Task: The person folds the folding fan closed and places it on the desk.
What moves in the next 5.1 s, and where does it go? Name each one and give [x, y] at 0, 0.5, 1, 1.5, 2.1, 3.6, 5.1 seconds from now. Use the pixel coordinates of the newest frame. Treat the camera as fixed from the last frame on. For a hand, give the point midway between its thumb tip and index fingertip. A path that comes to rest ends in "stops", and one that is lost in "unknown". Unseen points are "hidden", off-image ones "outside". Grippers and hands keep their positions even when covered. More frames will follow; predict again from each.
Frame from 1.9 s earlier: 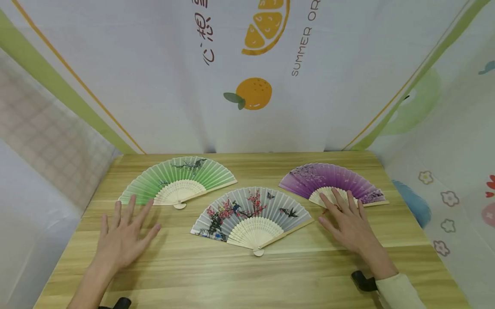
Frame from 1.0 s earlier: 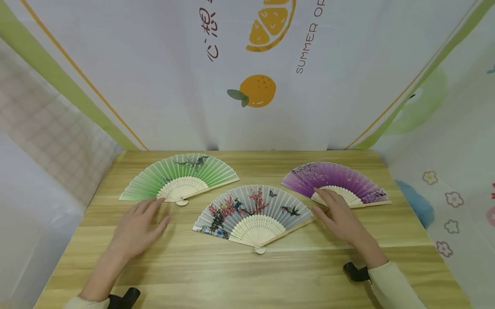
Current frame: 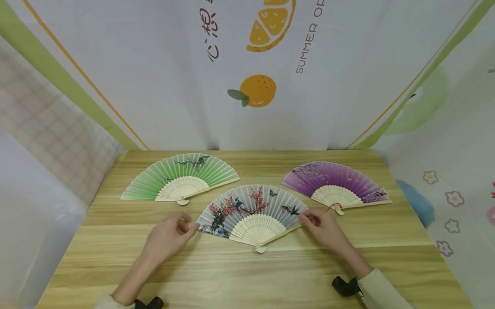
gray folding fan with birds and blossoms: [254, 215] [255, 214] [255, 214] [255, 215] [255, 214] [254, 213] [250, 199]
left hand: [191, 223] [202, 231] [209, 237] [206, 235] [204, 234] [196, 234] [217, 219]
right hand: [297, 219] [294, 224] [289, 230] [289, 231] [290, 230] [288, 226] [286, 215]

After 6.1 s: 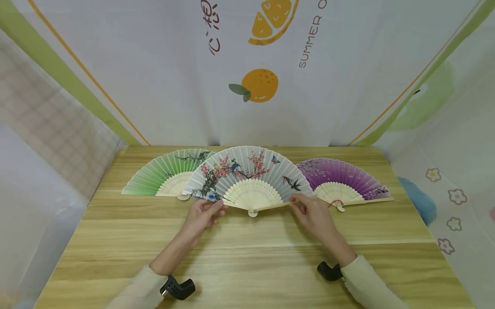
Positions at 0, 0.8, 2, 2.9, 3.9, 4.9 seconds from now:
gray folding fan with birds and blossoms: [249, 179] [251, 177] [255, 166] [257, 168] [257, 178] [256, 177]
left hand: [220, 204] [221, 203] [223, 191] [229, 187] [236, 197] [239, 193]
right hand: [287, 205] [289, 199] [288, 189] [283, 186] [272, 195] [269, 193]

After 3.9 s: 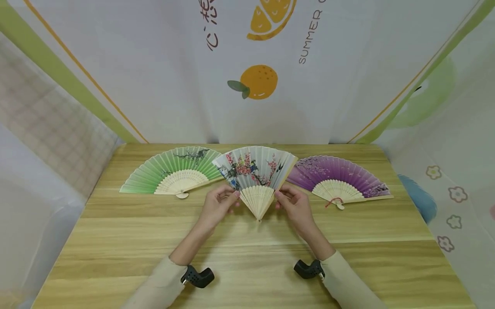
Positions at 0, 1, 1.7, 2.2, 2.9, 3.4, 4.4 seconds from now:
gray folding fan with birds and blossoms: [256, 176] [255, 175] [257, 181] [256, 183] [257, 185] [257, 187] [255, 190]
left hand: [235, 195] [238, 191] [243, 194] [245, 195] [247, 196] stops
right hand: [272, 194] [268, 192] [266, 196] [262, 195] [260, 197] [261, 200] [256, 201]

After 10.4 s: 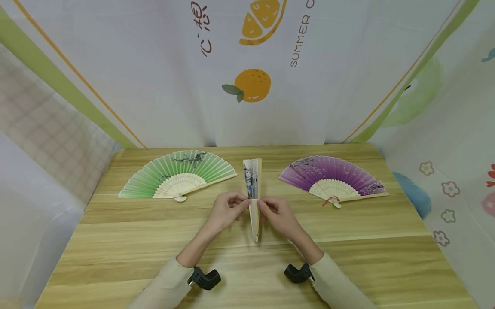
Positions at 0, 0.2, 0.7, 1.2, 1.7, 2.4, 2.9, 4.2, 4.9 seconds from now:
gray folding fan with birds and blossoms: [253, 197] [252, 197] [251, 199] [249, 203] [245, 211] [236, 226] [233, 234] stops
left hand: [246, 203] [246, 204] [245, 206] [241, 209] [237, 217] [230, 230] [226, 238] [220, 240] [210, 234]
right hand: [253, 205] [251, 206] [250, 208] [250, 209] [245, 218] [237, 234] [236, 241] [245, 235] [266, 225]

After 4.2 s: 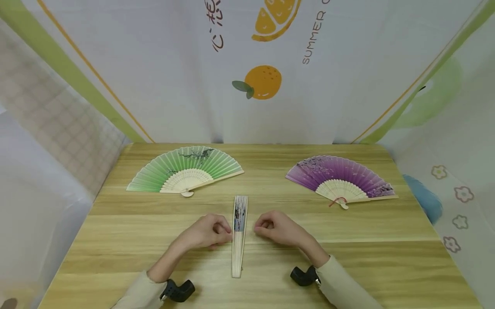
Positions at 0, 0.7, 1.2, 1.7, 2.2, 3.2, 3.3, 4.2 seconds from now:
left hand: [226, 237] [216, 231] [203, 214] [180, 202] [168, 200] stops
right hand: [251, 233] [272, 224] [273, 213] [241, 197] [216, 190] [196, 191] [195, 190] [198, 182]

